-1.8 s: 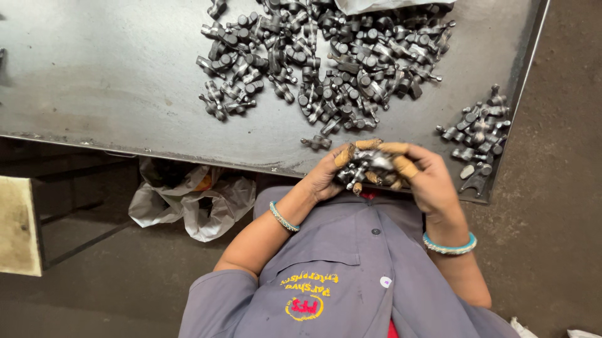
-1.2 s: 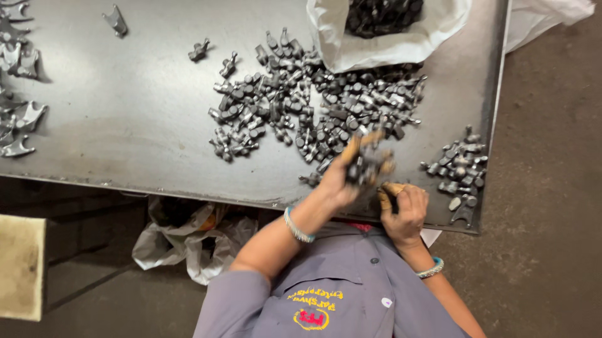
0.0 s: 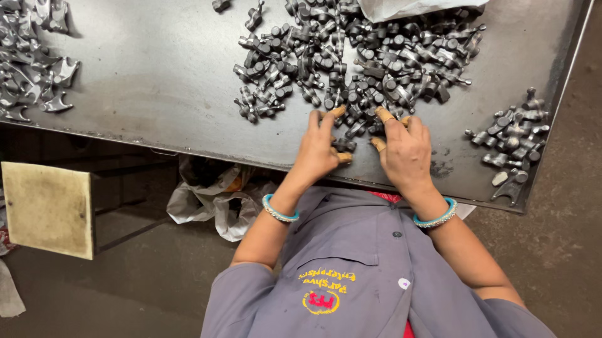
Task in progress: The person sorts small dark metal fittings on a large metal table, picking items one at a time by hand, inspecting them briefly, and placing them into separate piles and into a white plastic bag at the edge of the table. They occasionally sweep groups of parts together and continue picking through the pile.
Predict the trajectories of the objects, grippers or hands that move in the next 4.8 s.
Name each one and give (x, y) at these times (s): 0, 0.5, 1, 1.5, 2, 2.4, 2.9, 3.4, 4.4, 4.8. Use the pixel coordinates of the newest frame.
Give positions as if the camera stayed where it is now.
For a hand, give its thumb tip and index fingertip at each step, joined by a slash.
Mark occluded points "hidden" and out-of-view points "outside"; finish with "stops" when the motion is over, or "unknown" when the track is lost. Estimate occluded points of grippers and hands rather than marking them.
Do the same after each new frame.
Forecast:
dark metal rocker fitting: (378, 127) (416, 161) (413, 165) (378, 163) (362, 160) (375, 166) hidden hidden hidden hidden
dark metal rocker fitting: hidden hidden hidden hidden (415, 149) (441, 161) (397, 162) (357, 153) hidden hidden
dark metal rocker fitting: hidden hidden hidden hidden (399, 142) (399, 142) (399, 142) (402, 138) (377, 158) (366, 169)
dark metal rocker fitting: hidden hidden hidden hidden (404, 166) (404, 166) hidden hidden (419, 165) (423, 160)
left hand: (347, 153)/(339, 105) (378, 166)/(374, 127) (404, 175)/(406, 155) (393, 156)/(399, 158) (384, 165)/(378, 155) (396, 177)/(394, 160) (380, 138)/(400, 154) (357, 129)/(369, 136) (367, 129)/(386, 145) (376, 150)/(386, 148)
right hand: (377, 140)/(381, 111) (417, 167)/(421, 149) (427, 168)/(426, 155) (418, 168)/(415, 169) (412, 154)/(412, 136) (456, 158)/(456, 148) (414, 162)/(420, 150) (392, 148)/(412, 134) (415, 179)/(423, 158) (427, 170)/(434, 155)

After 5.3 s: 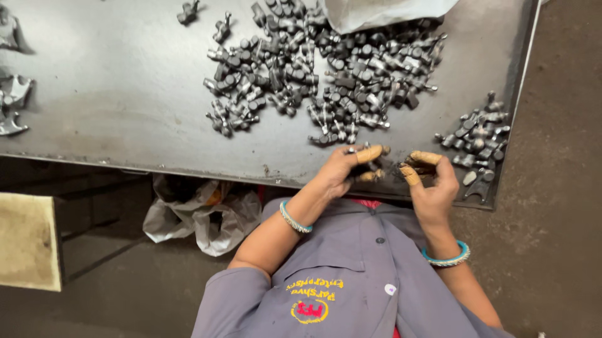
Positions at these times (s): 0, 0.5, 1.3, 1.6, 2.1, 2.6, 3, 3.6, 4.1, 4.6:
dark metal rocker fitting: hidden hidden (331, 143) (356, 156) (391, 164) (386, 166) (363, 170) (329, 153) (333, 155) (327, 153)
dark metal rocker fitting: hidden hidden hidden hidden hidden hidden hidden (381, 147) (417, 157) (479, 141)
right hand: (401, 168)/(415, 158) (399, 161)/(410, 155) (379, 158)/(374, 148) (401, 178)/(396, 165) (407, 170)/(411, 148) (404, 163)/(398, 157) (380, 176)/(381, 162) (366, 152)/(391, 136) (403, 158)/(426, 149) (451, 139)/(468, 134)

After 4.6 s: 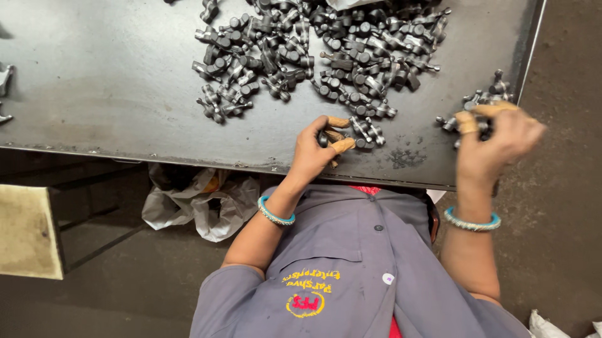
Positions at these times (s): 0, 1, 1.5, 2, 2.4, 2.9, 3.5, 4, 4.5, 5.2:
dark metal rocker fitting: (325, 139) (339, 146) hidden hidden hidden hidden hidden hidden hidden hidden
dark metal rocker fitting: (373, 131) (400, 145) (346, 154) (349, 152) (343, 160) (329, 154) (331, 158) (342, 149) hidden hidden
dark metal rocker fitting: hidden (385, 111) (389, 112) (396, 128) (351, 147) (335, 139) (337, 144) (347, 133) outside hidden
dark metal rocker fitting: (359, 128) (359, 128) (359, 128) (359, 128) (359, 128) (383, 133) (458, 117) hidden hidden hidden
cluster of dark metal fittings: (225, 100) (225, 100) (225, 100) (225, 100) (225, 100) (225, 100) (225, 100) (225, 100) (225, 100) (241, 86)
left hand: (351, 142)/(346, 125) (359, 149)/(357, 131) (342, 128)/(356, 136) (351, 140)/(360, 130) (336, 121)/(363, 136) (324, 123)/(344, 128) (326, 123)/(347, 135) (333, 111)/(359, 120) outside (258, 117)/(212, 55)
right hand: (452, 122)/(470, 117) (410, 150)/(404, 132) (388, 120)/(391, 103) (406, 134)/(403, 120) (383, 134)/(383, 124) (399, 129)/(401, 120) (471, 117)/(476, 113) (454, 134)/(461, 130) (410, 150)/(415, 144) (422, 143)/(426, 143)

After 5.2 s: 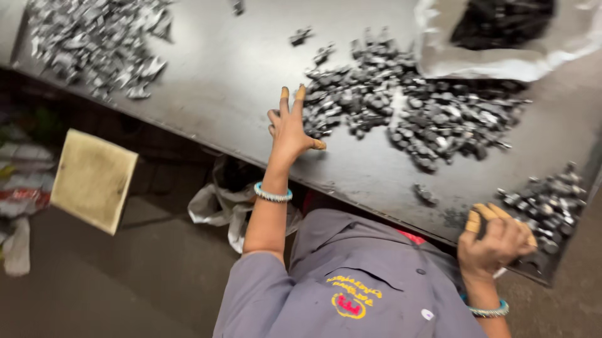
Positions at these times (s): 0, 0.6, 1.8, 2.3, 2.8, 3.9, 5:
dark metal rocker fitting: (424, 195) (424, 195) (427, 194) (444, 204) (452, 200) hidden hidden
cluster of dark metal fittings: (323, 116) (342, 127) hidden hidden hidden hidden hidden
dark metal rocker fitting: hidden hidden hidden hidden hidden (439, 197) (381, 197)
left hand: (323, 147)/(304, 89) (336, 153)/(330, 104) unknown
right hand: (474, 216)/(478, 217) (480, 216)/(484, 218) (420, 208)/(431, 197) (455, 220)/(447, 203) (462, 211)/(451, 198) (431, 203)/(443, 190) (430, 207)/(438, 198)

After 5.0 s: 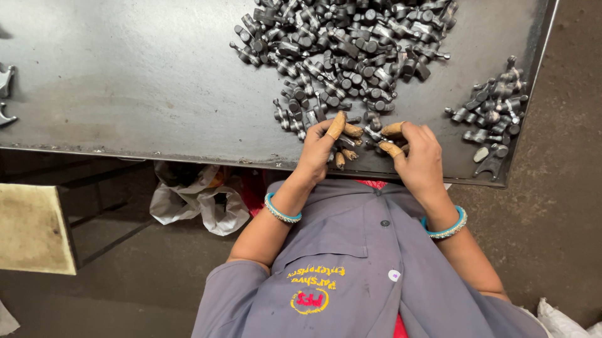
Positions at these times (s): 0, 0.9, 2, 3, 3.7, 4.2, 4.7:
dark metal rocker fitting: (337, 146) (344, 157) hidden hidden hidden hidden hidden
dark metal rocker fitting: (378, 140) (354, 145) hidden hidden hidden hidden hidden
dark metal rocker fitting: hidden (388, 146) (347, 153) (355, 156) stops
dark metal rocker fitting: hidden hidden hidden (379, 101) (386, 120) (393, 132) (411, 134)
left hand: (341, 120)/(355, 128) (342, 119)/(365, 131) (333, 126)/(360, 139) (344, 133)/(368, 139) (342, 136)/(365, 141) (342, 137)/(365, 141) (345, 140)/(369, 139)
right hand: (386, 142)/(392, 130) (390, 153)/(395, 136) (372, 128)/(384, 107) (385, 120)/(384, 96) (381, 129)/(387, 114) (386, 144)/(404, 130) (422, 130)/(410, 121)

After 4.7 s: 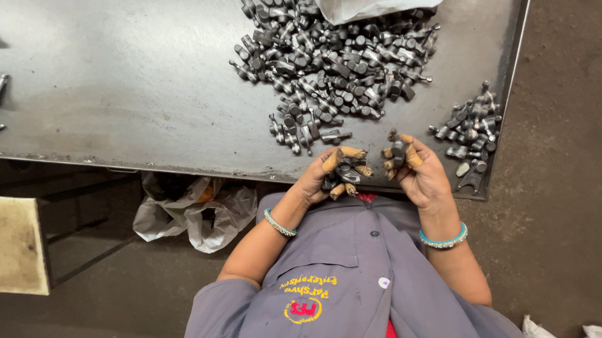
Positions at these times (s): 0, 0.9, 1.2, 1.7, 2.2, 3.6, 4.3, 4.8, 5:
dark metal rocker fitting: hidden hidden hidden (364, 115) (386, 163) (394, 154) (355, 174) (330, 150) (336, 150)
dark metal rocker fitting: hidden hidden hidden hidden hidden (403, 131) (403, 131) (406, 126) (415, 140)
left hand: (336, 154)/(358, 155) outside (342, 50)/(336, 29) (295, 153)/(276, 107) (323, 159)/(295, 126) (370, 151)/(364, 136) (358, 147)/(369, 156) (351, 155)/(335, 138) (359, 153)/(345, 138)
right hand: (408, 146)/(396, 138) (382, 162)/(389, 152) (377, 153)/(382, 144) (365, 128)/(364, 118) (386, 170)/(384, 157) (406, 156)/(405, 142) (377, 166)/(387, 151) (404, 131)/(411, 114) (430, 142)/(430, 126)

